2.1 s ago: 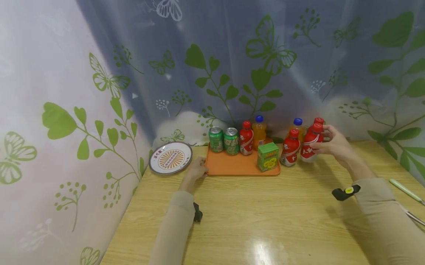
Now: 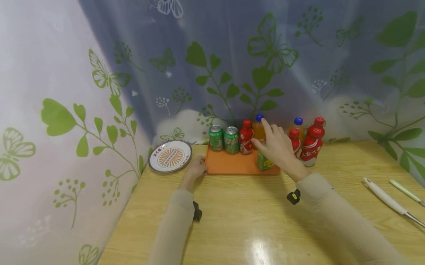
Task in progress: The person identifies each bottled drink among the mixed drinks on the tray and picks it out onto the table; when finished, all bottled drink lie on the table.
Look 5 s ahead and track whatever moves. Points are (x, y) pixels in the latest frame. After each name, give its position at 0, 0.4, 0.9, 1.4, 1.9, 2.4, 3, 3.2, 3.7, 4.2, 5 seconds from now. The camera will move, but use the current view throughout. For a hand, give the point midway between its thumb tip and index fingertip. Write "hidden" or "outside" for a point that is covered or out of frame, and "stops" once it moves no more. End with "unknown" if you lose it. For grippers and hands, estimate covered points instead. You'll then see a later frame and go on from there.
red and white drink bottle: (246, 138) (246, 138) (246, 138) (246, 137) (246, 139) (245, 135) (239, 133) (237, 134) (235, 138) (240, 139) (269, 138)
right hand: (256, 130) (247, 132) (244, 130) (245, 131) (244, 132) (242, 128) (237, 124) (238, 124) (238, 128) (242, 128) (271, 125)

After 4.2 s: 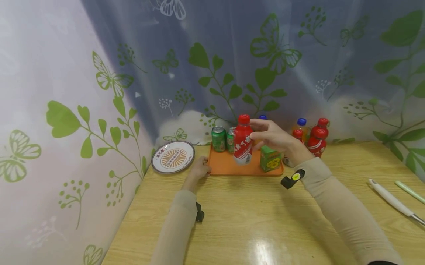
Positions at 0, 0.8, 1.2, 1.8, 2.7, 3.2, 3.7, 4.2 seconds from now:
red and white drink bottle: (243, 140) (272, 139) (294, 138) (329, 142) (340, 146) (336, 150) stops
right hand: (245, 128) (274, 126) (297, 126) (329, 130) (337, 137) (333, 140) (334, 138) (314, 124)

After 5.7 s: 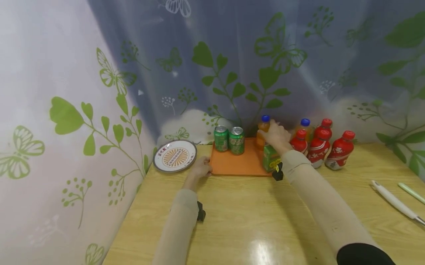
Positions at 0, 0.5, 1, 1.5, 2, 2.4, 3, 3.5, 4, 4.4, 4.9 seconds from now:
orange drink bottle with blue cap: (264, 132) (264, 133) (262, 131) (259, 127) (253, 127) (250, 131) (251, 135) (268, 139) (294, 148) (310, 156) (318, 164)
right hand: (261, 126) (262, 127) (260, 123) (257, 120) (254, 119) (252, 121) (253, 125) (270, 128) (295, 136) (312, 145) (320, 153)

